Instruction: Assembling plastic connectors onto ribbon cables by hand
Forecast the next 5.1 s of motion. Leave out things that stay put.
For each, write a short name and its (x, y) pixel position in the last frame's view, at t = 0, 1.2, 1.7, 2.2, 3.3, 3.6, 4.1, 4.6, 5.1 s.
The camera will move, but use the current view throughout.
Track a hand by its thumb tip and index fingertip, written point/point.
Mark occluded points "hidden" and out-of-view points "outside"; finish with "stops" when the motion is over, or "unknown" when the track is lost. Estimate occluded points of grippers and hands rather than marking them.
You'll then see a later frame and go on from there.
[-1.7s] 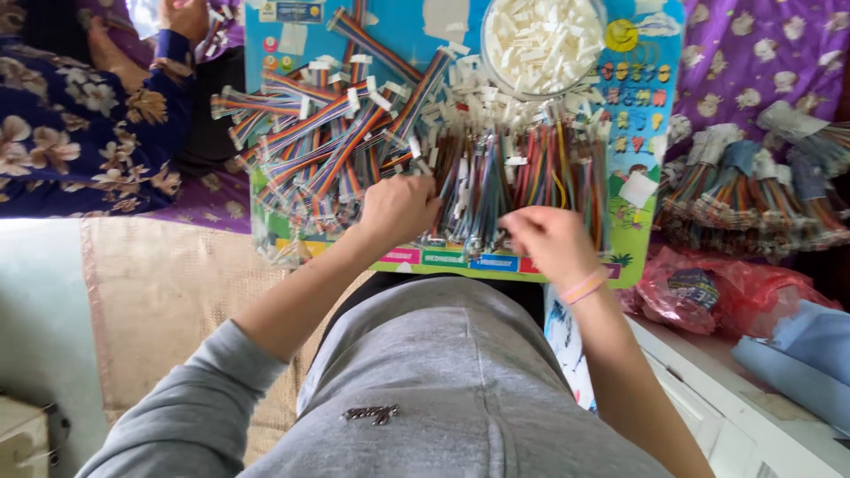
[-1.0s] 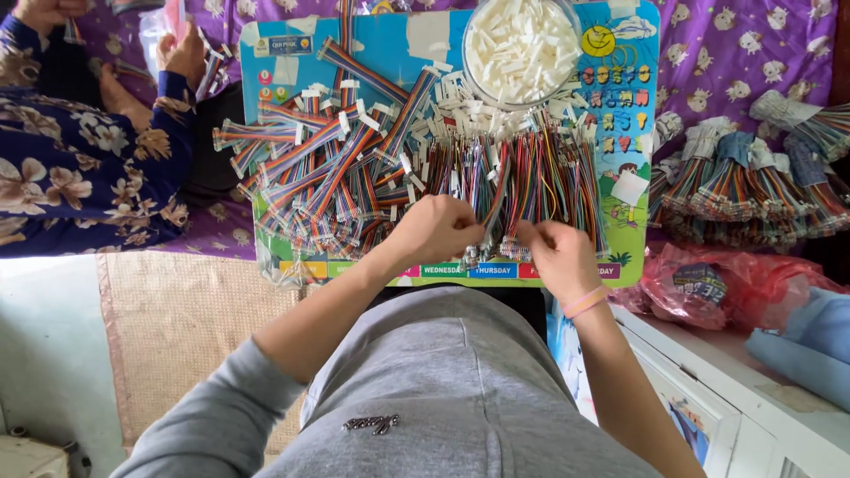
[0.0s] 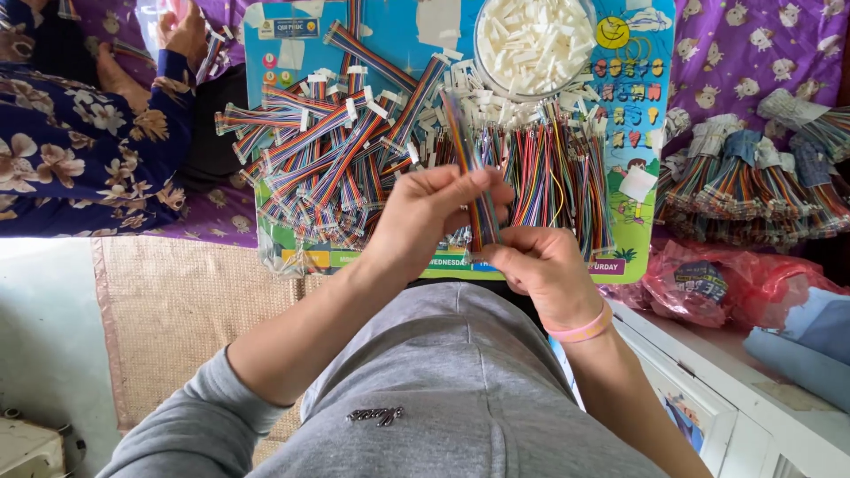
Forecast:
rainbow ribbon cable: (469, 173) (466, 243) (458, 237) (451, 231) (443, 225) (434, 244) (434, 244) (419, 246) (419, 246)
white plastic connector: hidden hidden hidden hidden (513, 224) (490, 214) (496, 216) (496, 222) (496, 223)
left hand: (489, 173)/(498, 194) (511, 200)/(506, 224) (498, 197)/(496, 218) (491, 194)/(492, 211) (475, 202)/(483, 207) (477, 231)/(484, 235) (478, 239)/(483, 243) stops
right hand: (483, 253)/(486, 256) (524, 168)/(504, 172) (512, 169)/(491, 165) (522, 169)/(502, 187) (506, 205)/(495, 177) (496, 203)/(487, 215) (493, 226)/(485, 228) (505, 223)/(491, 210) (507, 227)/(495, 212)

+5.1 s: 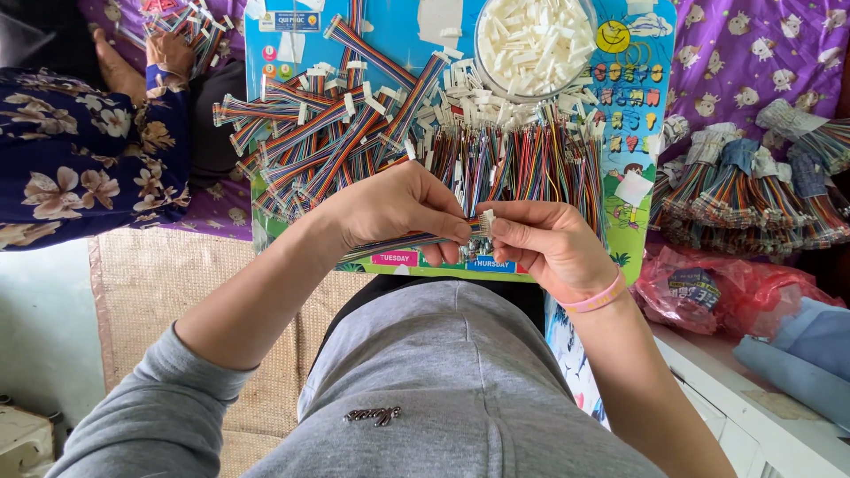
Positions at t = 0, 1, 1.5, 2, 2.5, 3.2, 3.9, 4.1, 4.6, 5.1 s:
rainbow ribbon cable: (409, 242) (400, 239) (401, 240) (401, 239) (399, 244) (397, 249) (417, 221) (418, 223) (426, 238) hidden
white plastic connector: (487, 222) (482, 222) (482, 224) (482, 231) (478, 226) (469, 235) (479, 210) (481, 212) (481, 227) hidden
left hand: (467, 238)/(469, 240) (463, 238)/(466, 239) (457, 234)/(464, 238) (456, 239)/(463, 243) (452, 230)/(456, 241) (447, 238)/(453, 259) (461, 226)/(447, 241) (465, 228)/(450, 246) (455, 212)/(443, 228) (400, 165)/(401, 165)
right hand: (498, 226)/(487, 210) (492, 227)/(479, 209) (491, 228)/(481, 216) (487, 234)/(481, 226) (478, 229)/(479, 222) (466, 240)/(467, 232) (479, 217)/(479, 211) (479, 219)/(478, 214) (480, 231)/(477, 223) (548, 215)/(543, 220)

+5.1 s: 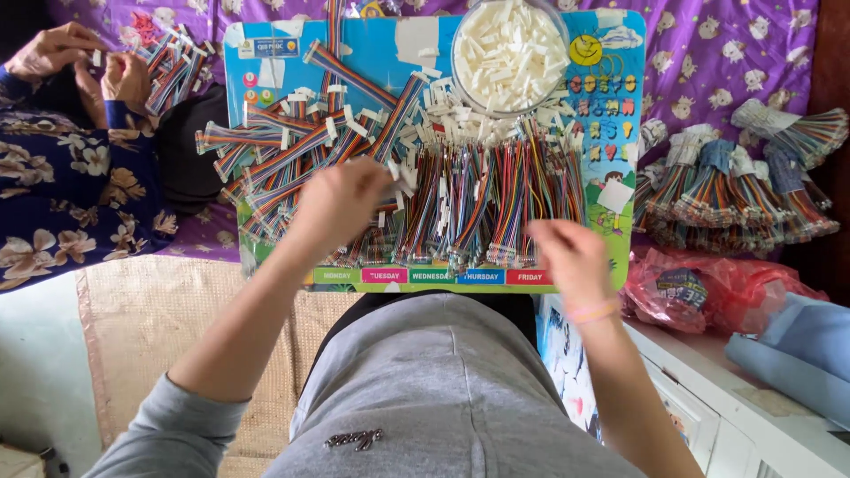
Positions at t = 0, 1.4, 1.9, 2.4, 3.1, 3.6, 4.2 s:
rainbow ribbon cable: hidden (497, 197) (523, 169) (487, 180) (457, 255) (455, 262) (449, 261)
left hand: (386, 185)/(387, 185) (497, 223)/(494, 250) (514, 247)/(527, 269) (505, 212)/(509, 226) (508, 210)/(502, 229) (501, 223)/(502, 234) (502, 223)/(502, 233)
right hand: (534, 227)/(530, 231) (496, 268)/(476, 303) (496, 256)/(482, 268) (478, 260)/(492, 300) (517, 185)/(496, 192) (507, 179)/(503, 211) (515, 179)/(497, 214)

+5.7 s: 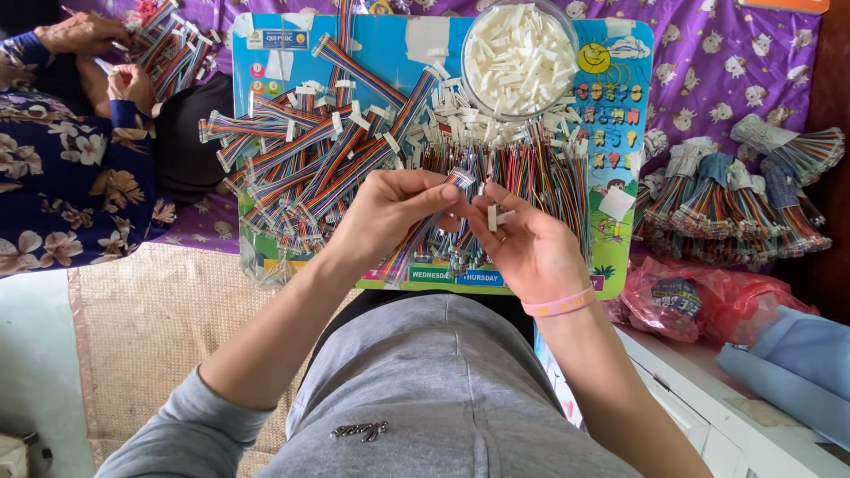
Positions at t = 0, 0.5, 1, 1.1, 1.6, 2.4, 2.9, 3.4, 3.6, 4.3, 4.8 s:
rainbow ribbon cable: (422, 228) (416, 274) (416, 281) (423, 286) (403, 273) (397, 271) (399, 277) (392, 276) (391, 275) (391, 275) (394, 222)
white plastic connector: (493, 218) (480, 230) (469, 245) (473, 255) (488, 259) (483, 260) (483, 253) (469, 258) (470, 256) (459, 260) (483, 236)
white plastic connector: (506, 216) (518, 229) hidden hidden hidden hidden hidden hidden hidden hidden (509, 256)
left hand: (458, 188)/(466, 197) (471, 261)/(475, 263) (470, 271)/(477, 273) (474, 287)/(481, 288) (463, 271)/(465, 275) (459, 269)/(467, 276) (460, 266)/(462, 280) (456, 267)/(461, 279) (447, 262)/(454, 278) (445, 265)/(445, 284) (451, 239)/(461, 242)
right hand: (504, 213)/(488, 188) (487, 227)/(478, 217) (475, 254)/(469, 242) (474, 257)/(463, 249) (496, 264)/(483, 246) (491, 264)/(482, 250) (491, 255)/(486, 247) (470, 261)/(469, 251) (471, 259)/(471, 251) (460, 263)/(459, 254) (492, 237)/(481, 229)

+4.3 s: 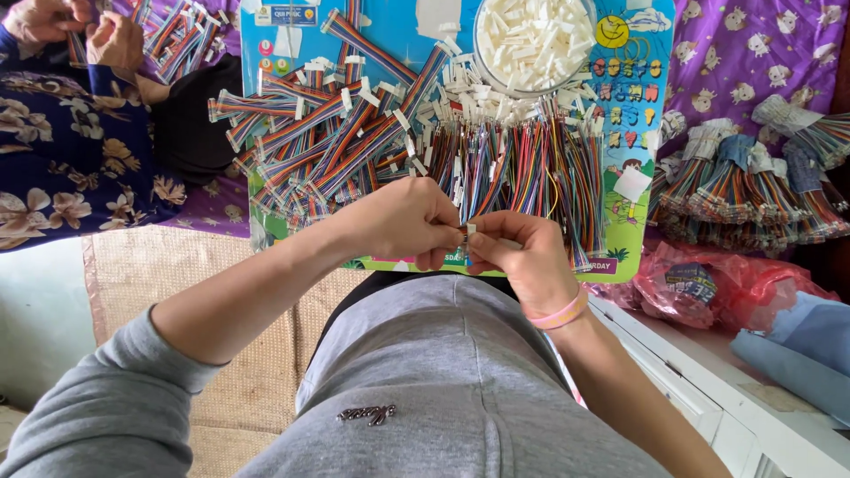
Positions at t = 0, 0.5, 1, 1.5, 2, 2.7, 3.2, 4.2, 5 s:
rainbow ribbon cable: (401, 248) (403, 192) (400, 175) (398, 198) (403, 183) (405, 182) (411, 213) (342, 144) (342, 144)
rainbow ribbon cable: hidden hidden hidden hidden hidden hidden hidden (583, 166) (475, 161)
white plastic connector: (470, 234) (494, 209) (490, 212) (489, 209) (490, 209) (489, 208) (478, 213) (383, 85) (383, 85)
left hand: (455, 239)/(455, 259) (463, 210)/(473, 214) (477, 217)/(481, 220) (469, 217)/(450, 224) (474, 222)/(454, 221) (481, 221)/(465, 214) (461, 215)/(446, 228) (498, 214)/(510, 213) (495, 180)/(493, 200)
right hand: (471, 239)/(470, 230) (504, 213)/(492, 206) (504, 215)/(492, 212) (500, 211)/(490, 208) (496, 213)/(488, 207) (497, 214)/(487, 209) (479, 216)/(473, 211) (586, 217)/(578, 218) (488, 248)/(494, 256)

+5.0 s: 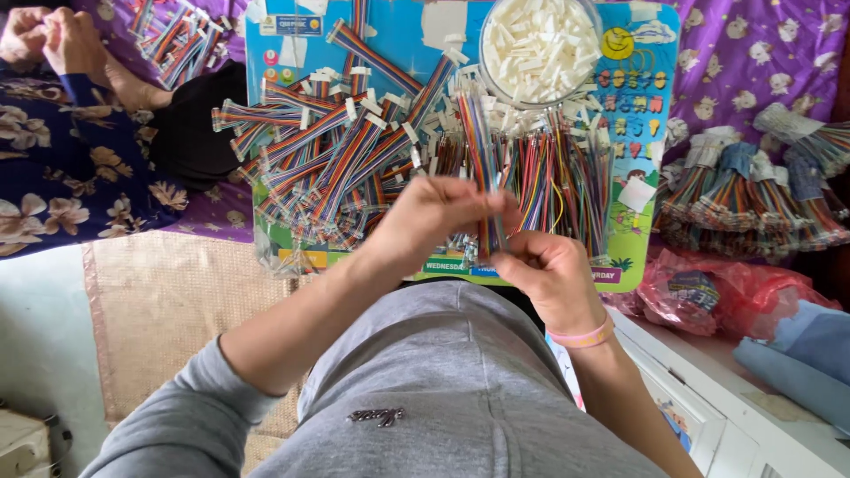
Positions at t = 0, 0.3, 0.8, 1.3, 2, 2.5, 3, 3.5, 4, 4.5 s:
rainbow ribbon cable: (483, 175) (468, 194) (468, 248) (467, 251) (460, 256) (438, 217) (438, 256) (418, 254) stops
white plastic connector: hidden hidden hidden hidden hidden (510, 214) (506, 229) (501, 244) stops
left hand: (504, 195)/(502, 215) (482, 141)/(489, 160) (509, 223)/(511, 229) (511, 222)/(510, 232) (507, 225)/(508, 239) (474, 180)/(482, 187) (483, 253)/(487, 256) stops
right hand: (496, 261)/(502, 269) (498, 250)/(488, 257) (519, 186)/(511, 205) (527, 183)/(521, 225) (515, 173)/(508, 258) (512, 221)/(500, 174) (488, 248)/(472, 227) (509, 246)/(497, 232) stops

